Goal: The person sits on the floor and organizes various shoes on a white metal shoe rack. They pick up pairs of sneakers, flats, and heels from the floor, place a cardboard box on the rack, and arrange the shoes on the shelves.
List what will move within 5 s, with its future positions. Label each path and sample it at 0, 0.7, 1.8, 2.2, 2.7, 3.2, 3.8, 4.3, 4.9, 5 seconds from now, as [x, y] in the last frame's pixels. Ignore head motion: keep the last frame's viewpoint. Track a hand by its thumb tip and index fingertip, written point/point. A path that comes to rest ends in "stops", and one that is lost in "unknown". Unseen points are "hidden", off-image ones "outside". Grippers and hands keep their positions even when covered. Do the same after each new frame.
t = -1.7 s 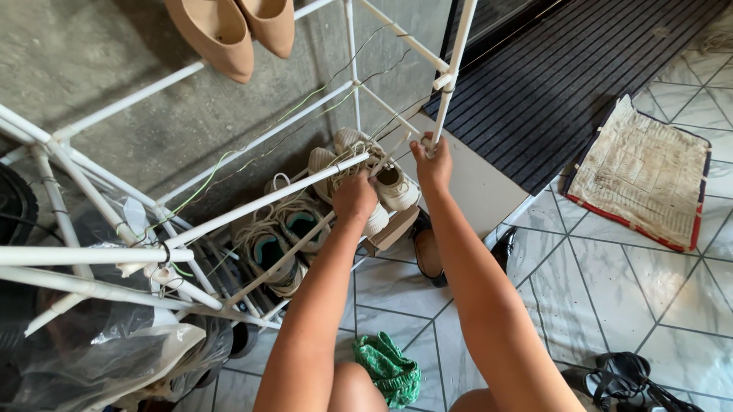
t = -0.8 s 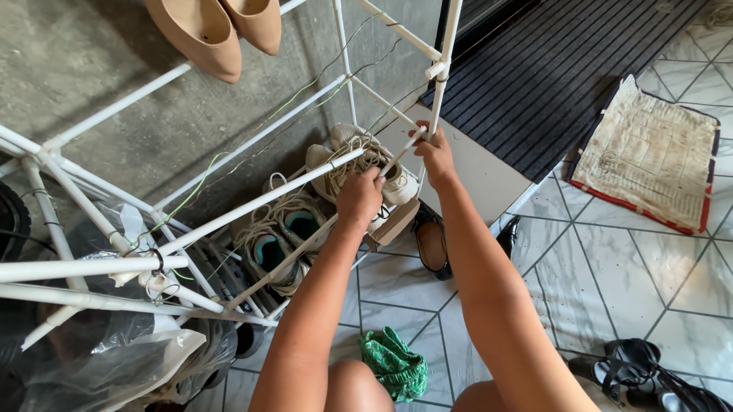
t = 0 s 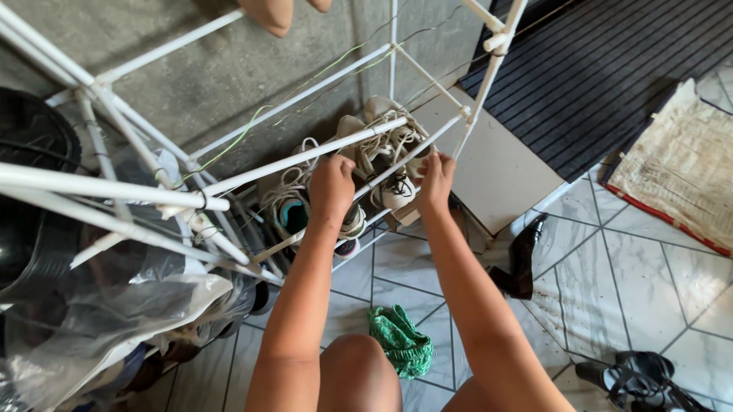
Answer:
left hand: [347, 163]/[348, 164] [336, 177]/[332, 159] [375, 175]/[374, 167] [374, 173]/[372, 164] [349, 158]/[341, 143] [336, 155]/[338, 157] [335, 163]/[335, 166] [334, 157]/[332, 156] [354, 156]/[356, 162] [356, 152]/[361, 156]
right hand: [438, 155]/[438, 155] [415, 165]/[395, 159] [407, 181]/[397, 182] [402, 183]/[405, 183] [395, 179]/[393, 180] [401, 194]/[407, 169] [433, 135]/[443, 102] [421, 113]/[425, 87] [376, 133]/[371, 128] [382, 129]/[372, 124]

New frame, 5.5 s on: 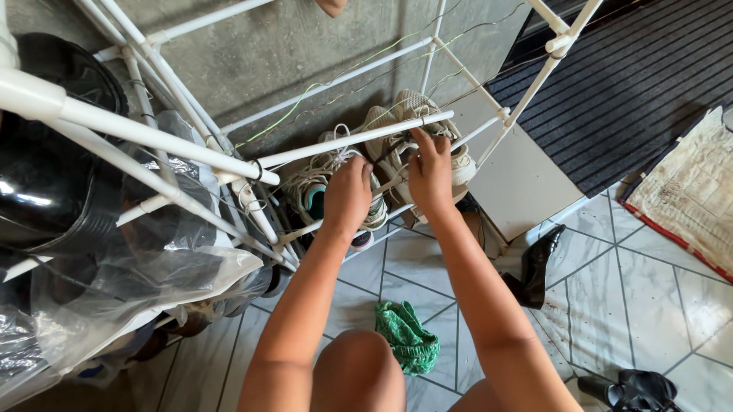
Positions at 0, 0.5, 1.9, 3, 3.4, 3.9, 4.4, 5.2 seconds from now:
left hand: [369, 166]/[365, 171] [357, 191]/[351, 194] [334, 209]/[336, 204] [339, 216]/[335, 207] [346, 227]/[337, 216] [353, 210]/[336, 183] [391, 170]/[390, 160] [407, 140]/[408, 143]
right hand: [414, 157]/[412, 128] [420, 157]/[419, 125] [354, 199]/[348, 194] [349, 222]/[345, 211] [353, 221]/[348, 208] [351, 190]/[351, 184] [391, 130]/[394, 129] [445, 122]/[437, 121]

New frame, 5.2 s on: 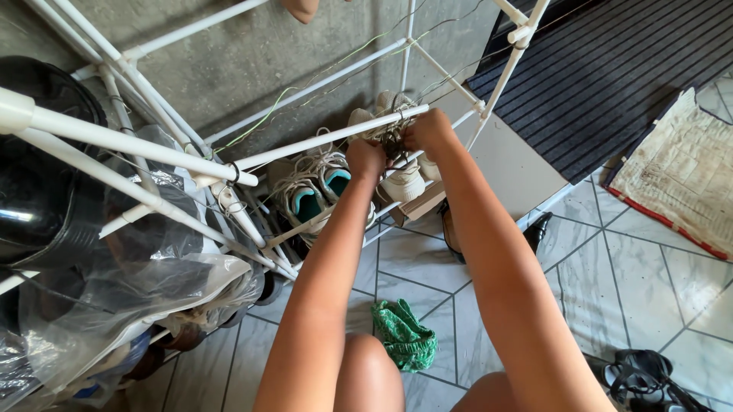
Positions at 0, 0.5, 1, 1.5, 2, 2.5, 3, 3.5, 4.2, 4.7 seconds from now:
black pointed pump with bow: [452, 232] [452, 232] [452, 232] [452, 232] [452, 232] [452, 232] [452, 232] [452, 232] [450, 219] [490, 276]
black pointed pump with bow: [536, 231] [536, 231] [536, 231] [536, 231] [536, 231] [536, 231] [536, 231] [536, 231] [516, 242] [536, 281]
left hand: [380, 145]/[381, 148] [379, 151]/[386, 154] [386, 138]/[386, 139] [378, 146]/[382, 130] [382, 144]/[380, 137] [378, 155]/[381, 143] [359, 159]/[362, 156] [368, 173]/[373, 166] [463, 262]/[454, 238] [508, 319]/[503, 301]
right hand: [415, 124]/[407, 124] [403, 150]/[404, 129] [404, 135]/[405, 129] [391, 140]/[390, 137] [385, 162]/[377, 155] [393, 151]/[387, 138] [397, 134]/[393, 133] [393, 150]/[395, 129] [504, 292]/[520, 280] [524, 328]/[529, 317]

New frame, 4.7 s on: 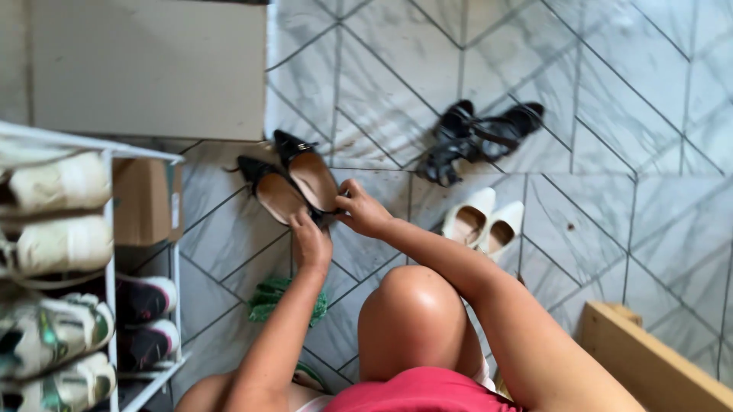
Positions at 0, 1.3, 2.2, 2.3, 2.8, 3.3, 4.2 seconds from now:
black pointed pump with bow: [308, 174] [297, 160] [297, 160] [297, 160] hidden hidden hidden
white slingback heel: [467, 221] [456, 219] outside outside outside outside outside
white slingback heel: [500, 231] [490, 230] outside outside outside outside outside
left hand: [323, 218]/[306, 208] [446, 264]/[441, 240] [106, 341]/[62, 323] [32, 344]/outside outside outside outside
right hand: [338, 217]/[334, 205] [466, 271]/[479, 256] [127, 215]/[103, 183] [44, 207]/[17, 175] outside outside outside

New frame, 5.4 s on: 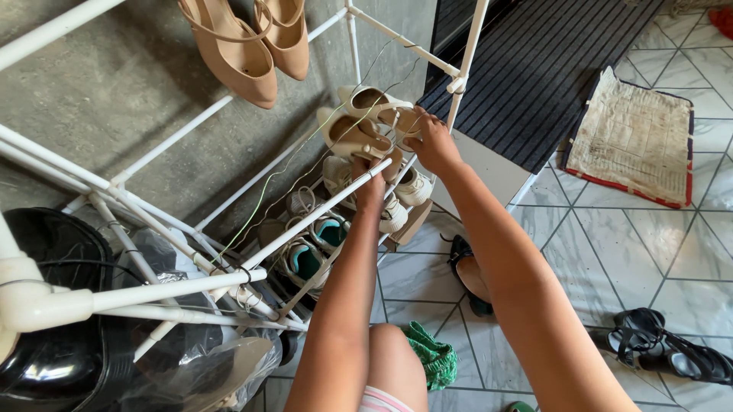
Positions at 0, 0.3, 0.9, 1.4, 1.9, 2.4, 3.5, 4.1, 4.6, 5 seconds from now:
white slingback heel: [355, 136] [357, 139] [353, 145] [350, 140] [347, 137] [346, 132] [348, 136] [308, 159] stops
white slingback heel: [378, 108] [379, 113] [375, 111] [375, 106] [379, 104] [376, 103] [379, 107] [368, 130] stops
black strappy sandal: [632, 328] [632, 328] [632, 328] [632, 328] [632, 328] [632, 328] [632, 328] [632, 328] [632, 328] [656, 277]
black strappy sandal: [694, 360] [694, 360] [694, 360] [694, 360] [694, 360] [694, 360] [694, 360] [694, 360] [694, 360] [729, 288]
left hand: [379, 156]/[371, 151] [379, 157]/[375, 155] [370, 161]/[371, 160] [390, 160]/[355, 156] [380, 150]/[360, 150] [393, 150]/[352, 154] [391, 155]/[358, 153] [474, 213]/[443, 201] [579, 300]/[580, 285] [598, 318]/[587, 287]
right hand: [405, 142]/[418, 106] [406, 141]/[417, 108] [404, 147]/[421, 107] [407, 142]/[419, 116] [406, 145]/[421, 115] [405, 147]/[421, 117] [408, 151]/[423, 123] [444, 211]/[461, 182] [607, 300]/[604, 301] [660, 316]/[658, 327]

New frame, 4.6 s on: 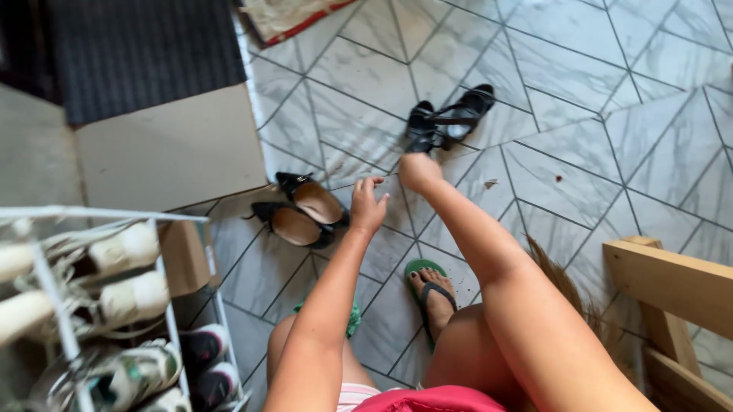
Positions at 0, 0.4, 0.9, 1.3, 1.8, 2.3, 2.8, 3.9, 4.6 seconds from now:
black strappy sandal: [420, 129] [411, 137] [409, 160] [367, 147] [376, 151] [313, 139] [99, 251] hidden hidden
black strappy sandal: [465, 113] [456, 112] [451, 132] [434, 119] [397, 145] [376, 117] hidden hidden hidden
left hand: [385, 194]/[376, 180] [416, 175]/[392, 157] [413, 178]/[396, 176] [384, 175]/[365, 175] [387, 184]/[384, 176] [312, 208]/[333, 162] unknown
right hand: [405, 167]/[406, 166] [450, 135]/[456, 139] [442, 152]/[445, 149] [448, 148]/[436, 142] [422, 181]/[415, 170] [441, 197]/[422, 171] unknown

